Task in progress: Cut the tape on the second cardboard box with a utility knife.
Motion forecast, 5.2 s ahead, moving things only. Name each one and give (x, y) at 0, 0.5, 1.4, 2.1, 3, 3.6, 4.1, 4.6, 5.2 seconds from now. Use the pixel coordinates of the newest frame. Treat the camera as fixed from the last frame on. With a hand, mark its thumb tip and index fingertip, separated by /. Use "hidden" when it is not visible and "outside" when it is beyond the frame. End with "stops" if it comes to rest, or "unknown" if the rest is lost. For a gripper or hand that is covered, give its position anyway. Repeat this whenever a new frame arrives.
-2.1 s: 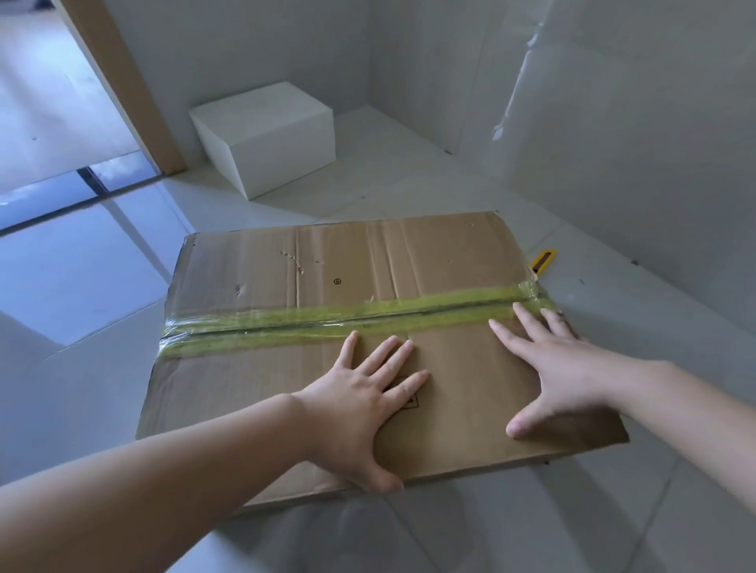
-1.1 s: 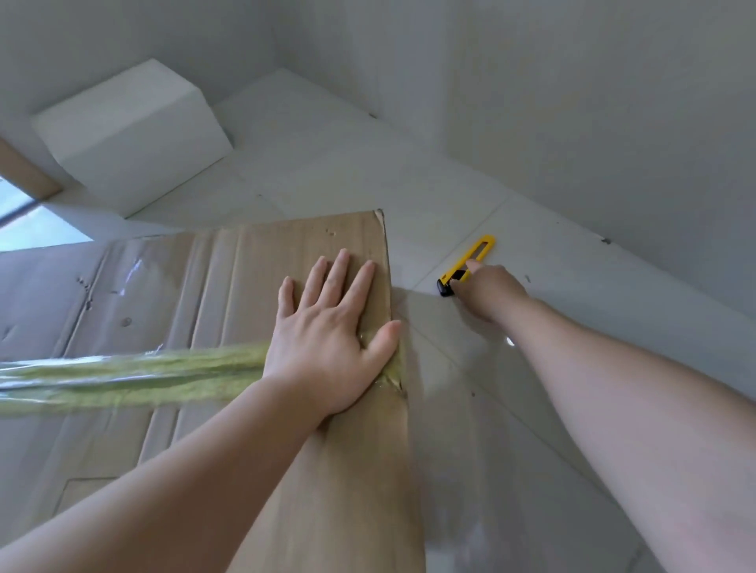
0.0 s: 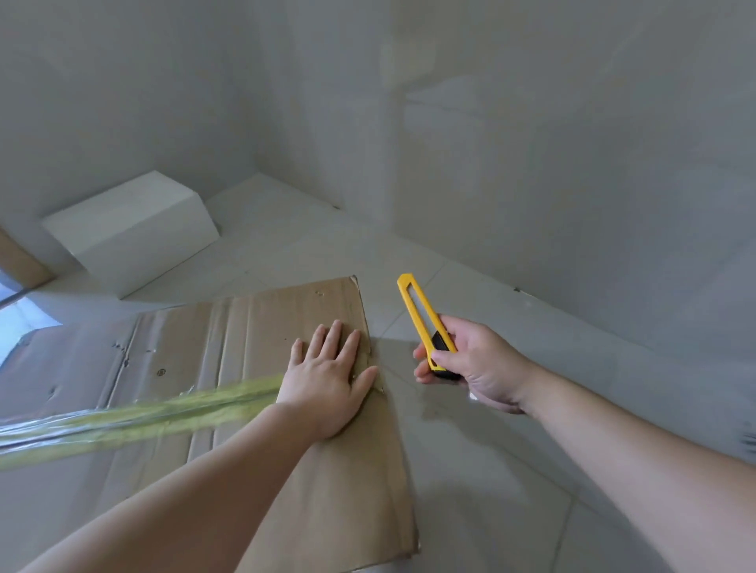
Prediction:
yellow utility knife: (428, 327) (426, 329) (402, 338) (419, 364) (438, 382) (425, 376) (433, 378) (434, 399) (449, 438)
left hand: (375, 363)/(357, 325) (350, 400)/(362, 359) (386, 356)/(378, 341) (362, 357)/(365, 319) (336, 356)/(365, 320) (338, 353)/(384, 334) (346, 340)/(379, 335) (387, 461)/(398, 436) (366, 432)/(353, 373)
right hand: (433, 355)/(417, 341) (431, 328)/(423, 344) (408, 336)/(404, 347) (422, 361)/(419, 373) (441, 380)/(439, 390) (432, 375)/(427, 384) (436, 375)/(430, 382) (437, 394)/(435, 409) (448, 433)/(447, 446)

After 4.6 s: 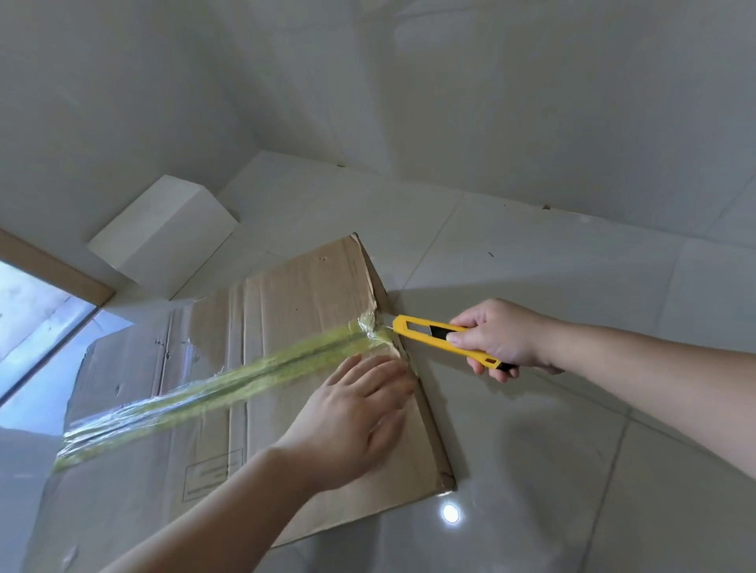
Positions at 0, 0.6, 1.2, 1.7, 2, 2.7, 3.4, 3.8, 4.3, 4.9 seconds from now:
brown cardboard box with yellow tape: (242, 384) (242, 384) (242, 384) (242, 384) (242, 384) (236, 392) (229, 367) (241, 353) (235, 358) (244, 360)
yellow utility knife: (449, 343) (465, 379) (485, 419) (544, 497) (570, 398) (297, 480) (318, 391) (314, 362) (296, 324) (318, 356)
left hand: (400, 410)/(412, 385) (377, 385)/(360, 332) (374, 381)/(361, 330) (369, 382)/(360, 329) (267, 366)/(253, 328) (155, 337)/(148, 322) (176, 310)/(165, 313) (143, 339)/(126, 343) (142, 364)/(110, 375) (165, 381)/(128, 372)
right hand: (450, 337)/(451, 352) (464, 374)/(462, 387) (483, 412)/(473, 420) (537, 494)/(529, 507) (565, 408)/(556, 398) (323, 559)/(314, 459) (332, 422)/(301, 370) (299, 371)/(314, 382) (280, 329)/(294, 337) (310, 365)/(322, 376)

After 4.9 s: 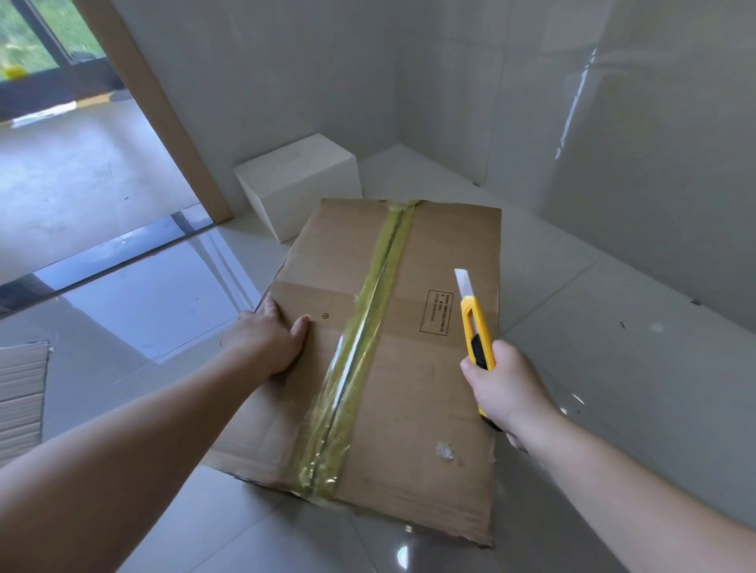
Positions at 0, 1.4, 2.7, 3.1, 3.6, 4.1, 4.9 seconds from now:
brown cardboard box with yellow tape: (372, 325) (419, 285) stops
yellow utility knife: (480, 352) (637, 359) (598, 405) (568, 427) (551, 441) (557, 431) (555, 446)
left hand: (307, 313)/(270, 291) (463, 374)/(430, 364) (466, 413)/(467, 414) (471, 406)/(463, 410) (472, 406)/(465, 410) (477, 402)/(460, 408) (471, 404)/(456, 412)
right hand: (464, 357)/(480, 372) (617, 358)/(620, 372) (601, 388)/(588, 403) (568, 406)/(562, 424) (546, 414)/(540, 428) (551, 409)/(556, 435) (544, 427)/(555, 453)

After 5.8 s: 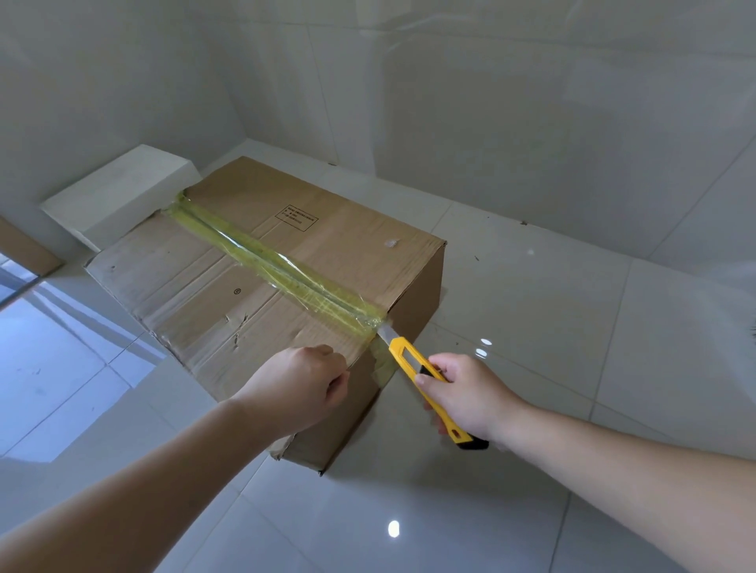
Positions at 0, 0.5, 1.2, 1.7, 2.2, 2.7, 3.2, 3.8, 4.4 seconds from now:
yellow utility knife: (431, 386) (419, 420) (392, 413) (399, 394) (409, 386) (416, 369) (418, 362) stops
left hand: (340, 377)/(321, 390) (300, 355)/(276, 375) (292, 423)/(268, 420) (293, 420)/(268, 419) (292, 417)/(268, 419) (305, 412)/(283, 417) (314, 411)/(291, 416) (351, 402)/(313, 402) (372, 355)/(359, 367)
right hand: (419, 375)/(430, 392) (443, 431)/(410, 402) (395, 425)/(373, 386) (391, 406)/(397, 381) (401, 396)/(411, 381) (413, 379)/(421, 363) (415, 371)/(424, 357) (415, 377)/(425, 361) (425, 371)/(423, 351)

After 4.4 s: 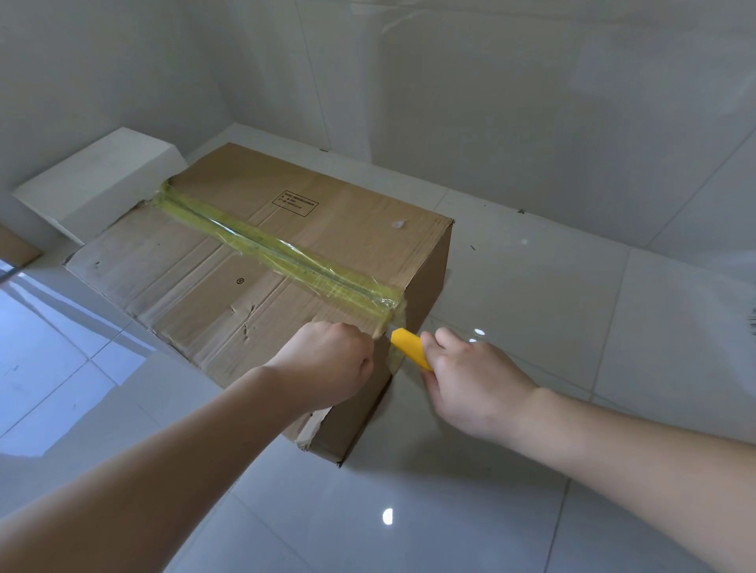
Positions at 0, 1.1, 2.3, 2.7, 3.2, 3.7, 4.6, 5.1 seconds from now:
yellow utility knife: (419, 353) (489, 321) (337, 189) (225, 176) (179, 195) (175, 200) (165, 201) (179, 211)
left hand: (366, 347)/(353, 360) (361, 345)/(345, 365) (235, 248)/(212, 268) (153, 221)/(147, 233) (151, 204)/(148, 219) (149, 205)/(153, 212) stops
right hand: (422, 364)/(419, 344) (489, 330)/(486, 314) (331, 186)/(362, 205) (223, 174)/(227, 156) (183, 198)/(194, 199) (181, 201)/(189, 204) (174, 204)/(175, 205) (191, 212)/(191, 213)

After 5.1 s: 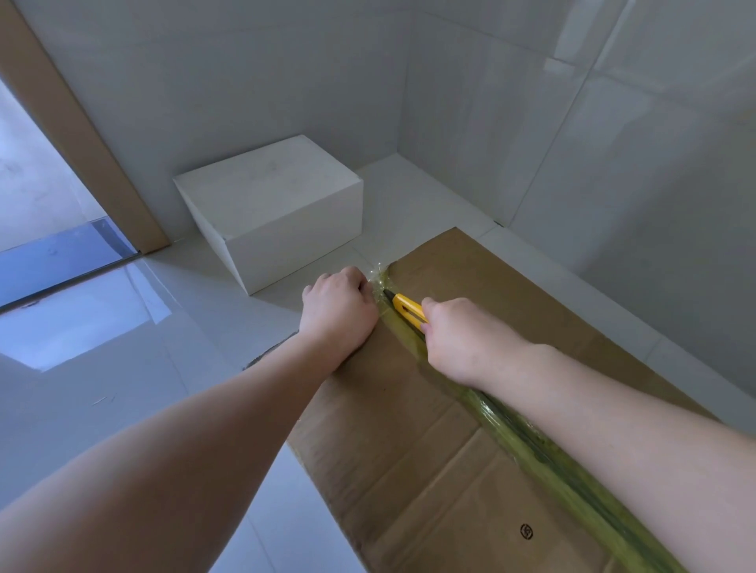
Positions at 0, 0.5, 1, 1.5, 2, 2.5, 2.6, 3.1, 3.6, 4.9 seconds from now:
yellow utility knife: (416, 315) (428, 331) (441, 342) (444, 345) (471, 372) (487, 386) (494, 395) (523, 426) (555, 458) (636, 530)
left hand: (359, 277)/(360, 289) (362, 280)/(360, 289) (365, 308)/(390, 295) (376, 310)/(400, 312) (397, 330)/(421, 331) (415, 341)/(434, 346) (421, 348)/(440, 353) (434, 368)/(458, 372) (460, 391)/(474, 394) (501, 440)/(517, 449)
right hand: (432, 324)/(432, 326) (437, 337)/(432, 321) (457, 351)/(433, 312) (463, 353)/(435, 306) (492, 383)/(461, 335) (503, 394)/(476, 347) (511, 404)/(484, 358) (538, 433)/(509, 380) (576, 473)/(541, 412) (663, 549)/(612, 470)

